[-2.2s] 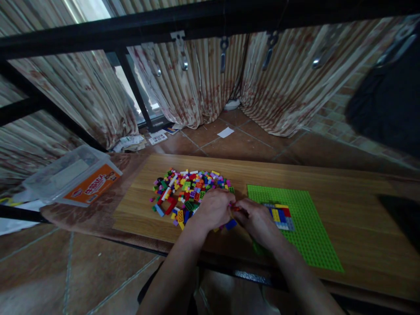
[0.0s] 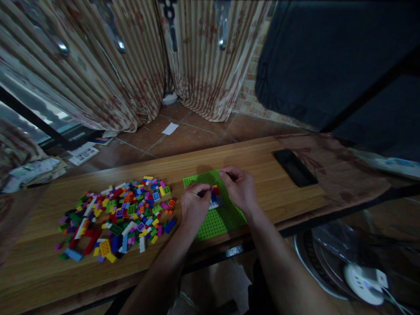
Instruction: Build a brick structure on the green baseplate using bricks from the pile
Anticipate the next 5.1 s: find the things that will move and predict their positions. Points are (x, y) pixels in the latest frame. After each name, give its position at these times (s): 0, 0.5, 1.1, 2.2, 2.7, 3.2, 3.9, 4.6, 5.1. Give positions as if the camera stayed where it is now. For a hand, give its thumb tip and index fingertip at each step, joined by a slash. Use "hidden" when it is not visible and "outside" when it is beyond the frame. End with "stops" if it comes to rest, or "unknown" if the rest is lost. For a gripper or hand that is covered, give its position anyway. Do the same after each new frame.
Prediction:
left hand: (209, 190)/(213, 189) (208, 191)/(212, 189) (206, 190)/(211, 187) (205, 191)/(207, 185) (205, 191)/(207, 185) (204, 192)/(209, 186) (139, 185)/(141, 181) (138, 213)/(141, 210) (166, 231)/(169, 231)
right hand: (222, 173)/(217, 174) (214, 186)/(213, 186) (215, 185)/(212, 186) (214, 190)/(209, 190) (214, 186)/(211, 185) (211, 188)/(210, 186) (217, 174)/(217, 177) (210, 177)/(210, 180) (212, 175)/(211, 177)

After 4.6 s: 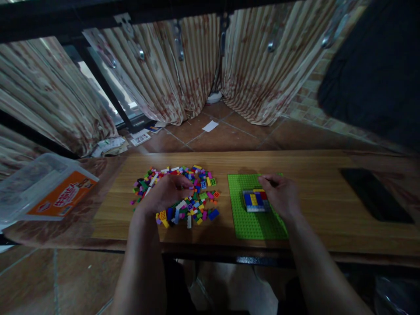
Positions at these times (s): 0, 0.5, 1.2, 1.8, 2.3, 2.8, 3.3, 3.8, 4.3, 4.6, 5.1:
left hand: (193, 193)/(194, 191) (211, 215)/(214, 216) (217, 207)/(222, 206) (190, 202)/(187, 202) (170, 214)/(163, 215) (165, 209)/(165, 206) (160, 198)/(163, 193) (168, 194)/(171, 192) (166, 192)/(166, 186) (158, 201)/(165, 199) (167, 200)/(170, 199)

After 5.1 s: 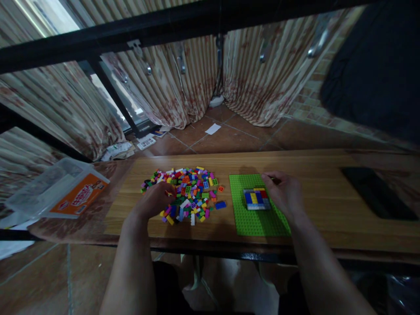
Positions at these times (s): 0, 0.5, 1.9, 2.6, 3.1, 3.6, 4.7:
left hand: (173, 199)/(175, 198) (177, 200)/(179, 198) (250, 182)/(249, 192) (246, 184)/(245, 194) (244, 186)/(246, 193) stops
right hand: (264, 176)/(261, 178) (266, 175)/(263, 177) (258, 184)/(253, 184) (253, 184)/(248, 187) (253, 189)/(248, 187) stops

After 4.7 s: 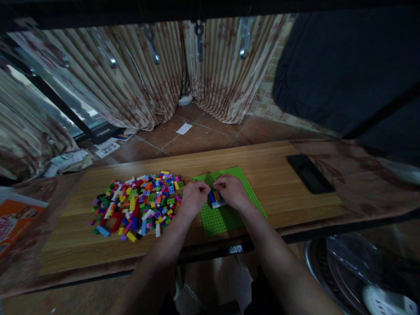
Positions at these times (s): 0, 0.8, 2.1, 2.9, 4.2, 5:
yellow brick: hidden hidden hidden hidden (224, 171) (213, 180)
left hand: (208, 188)/(211, 192) (182, 179)/(184, 174) (129, 190)/(132, 195) unknown
right hand: (215, 186)/(212, 189) (223, 208)/(214, 182) (185, 199)/(180, 198) (188, 218)/(177, 211) (228, 172)/(226, 171) (214, 184)/(214, 182)

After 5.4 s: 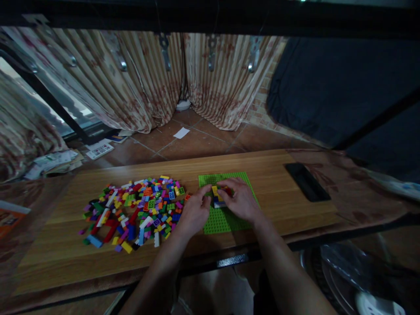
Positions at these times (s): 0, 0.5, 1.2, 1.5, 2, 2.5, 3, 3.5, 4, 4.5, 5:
light blue square brick: (172, 195) (172, 195) (172, 195) (172, 195) (172, 195) (182, 194) (194, 192) (207, 190) (214, 188) stops
left hand: (209, 197)/(213, 186) (208, 199)/(209, 184) (211, 206)/(214, 189) (212, 211)/(216, 192) (206, 202)/(208, 189) (169, 199)/(173, 192) (175, 194)/(179, 188) (204, 191)/(206, 186) (202, 193)/(204, 186) (206, 197)/(209, 186) (204, 200)/(210, 190)
right hand: (219, 191)/(215, 187) (217, 195)/(213, 189) (217, 195)/(212, 190) (216, 194)/(211, 190) (214, 196)/(211, 190) (209, 196)/(207, 186) (210, 191)/(207, 187) (206, 194)/(201, 188) (218, 189)/(210, 186) (214, 191)/(207, 190) (215, 192)/(206, 190)

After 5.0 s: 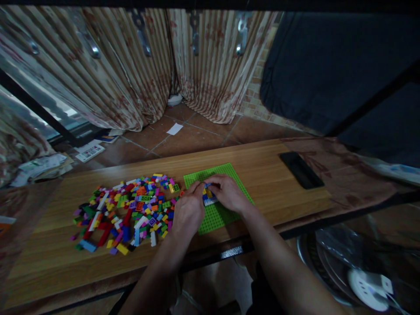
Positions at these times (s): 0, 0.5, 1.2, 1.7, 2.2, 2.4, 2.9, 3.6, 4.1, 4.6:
lime green square brick: (176, 187) (176, 187) hidden hidden (205, 184) (208, 184) (213, 183) hidden hidden (214, 183)
left hand: (199, 196)/(205, 185) (201, 201)/(205, 188) (176, 189)/(177, 181) (177, 189)/(177, 184) (204, 182)/(204, 180) (207, 182)/(206, 181) (197, 188)/(202, 179) (203, 197)/(212, 183) (203, 198)/(212, 184) (204, 196)/(209, 181)
right hand: (210, 187)/(201, 185) (210, 188)/(201, 187) (210, 186)/(206, 181) (216, 176)/(212, 175) (207, 188)/(203, 181) (208, 188)/(204, 182) (218, 183)/(212, 181) (217, 185)/(210, 183) (216, 185)/(211, 184) (216, 185)/(210, 180)

